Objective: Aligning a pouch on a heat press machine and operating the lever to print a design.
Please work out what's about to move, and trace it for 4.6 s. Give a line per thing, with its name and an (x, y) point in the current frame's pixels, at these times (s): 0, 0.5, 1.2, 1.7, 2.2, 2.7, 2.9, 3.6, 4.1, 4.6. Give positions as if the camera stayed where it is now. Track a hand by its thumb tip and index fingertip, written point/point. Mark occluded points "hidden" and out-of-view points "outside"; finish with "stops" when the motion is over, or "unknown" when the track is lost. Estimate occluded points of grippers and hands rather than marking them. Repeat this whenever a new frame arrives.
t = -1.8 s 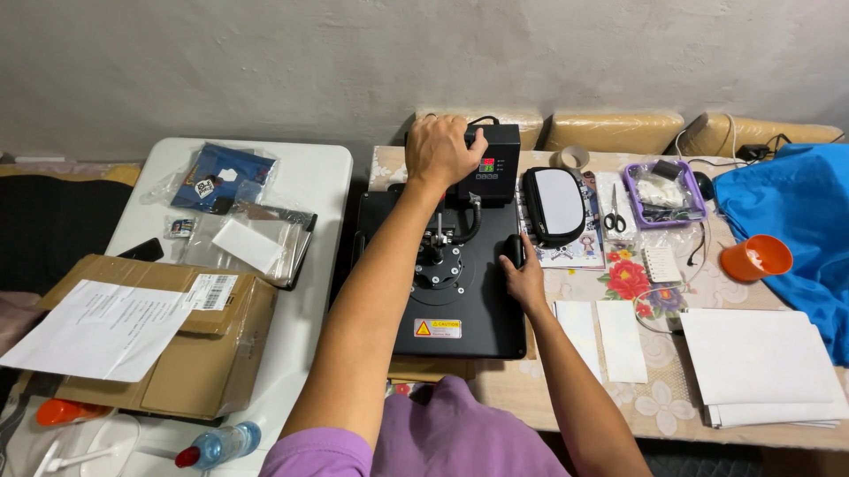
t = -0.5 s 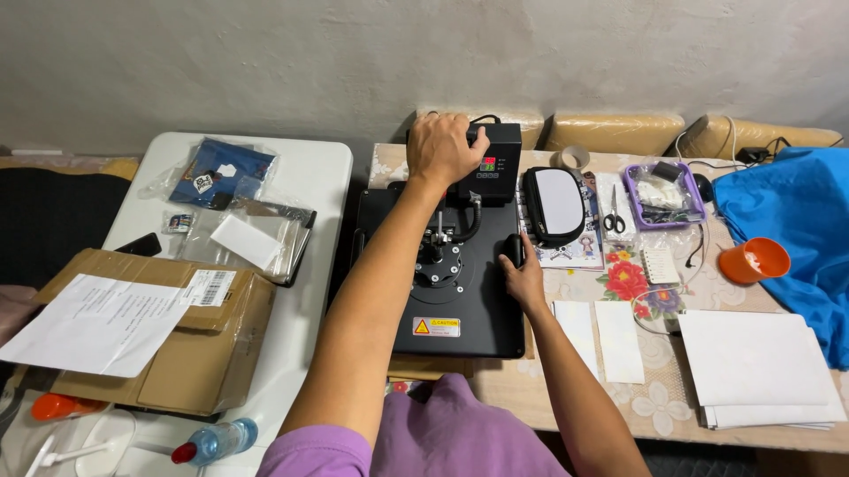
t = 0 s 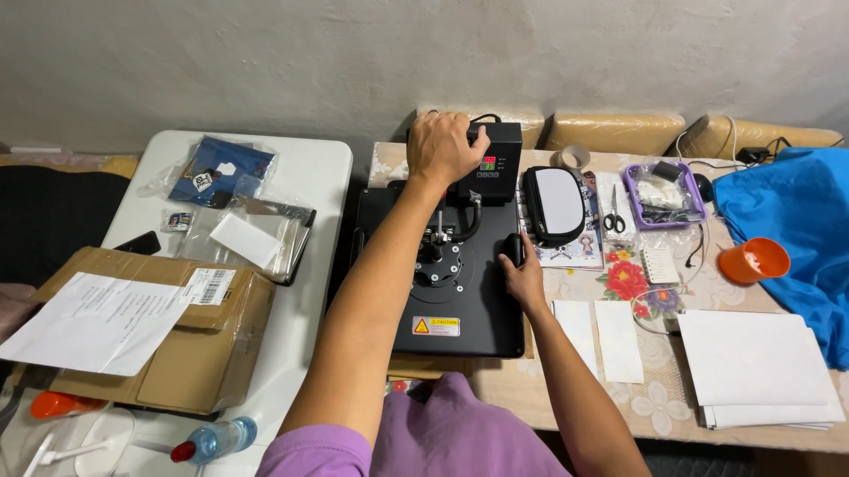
black heat press lever handle: (444, 133) (444, 133) (444, 133) (445, 133) (445, 133) (445, 133) (444, 133) (445, 134) (444, 157) (446, 197)
left hand: (484, 132)/(464, 137) (484, 132)/(464, 137) (483, 132)/(463, 137) (484, 132)/(465, 137) (484, 132)/(464, 136) (484, 131)/(464, 135) (484, 130)/(464, 136) (484, 132)/(465, 136) (491, 159)/(463, 160) (497, 192)/(466, 199)

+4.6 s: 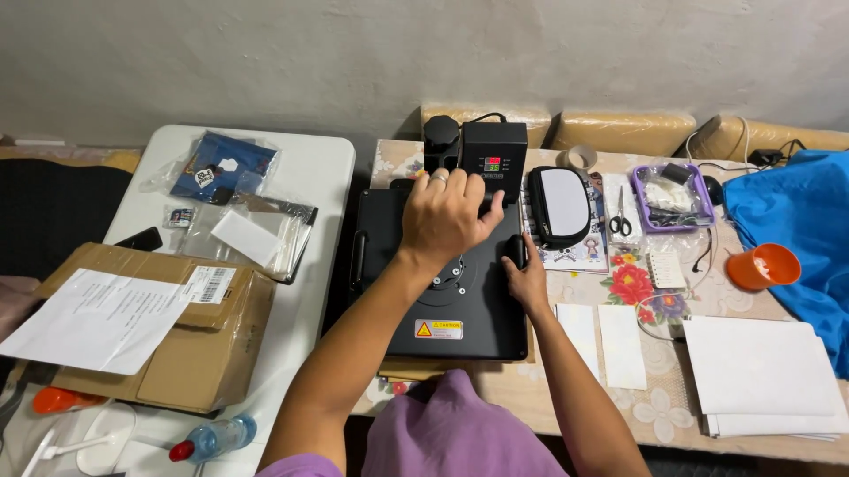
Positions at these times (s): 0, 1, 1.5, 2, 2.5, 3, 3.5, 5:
black heat press lever handle: (448, 199) (446, 339) stops
left hand: (502, 194)/(469, 201) (478, 358)/(460, 359) (481, 341)/(462, 356) (484, 347)/(459, 355) (487, 348)/(458, 359) (488, 346)/(459, 357) (485, 348)/(458, 357) (482, 347)/(464, 354)

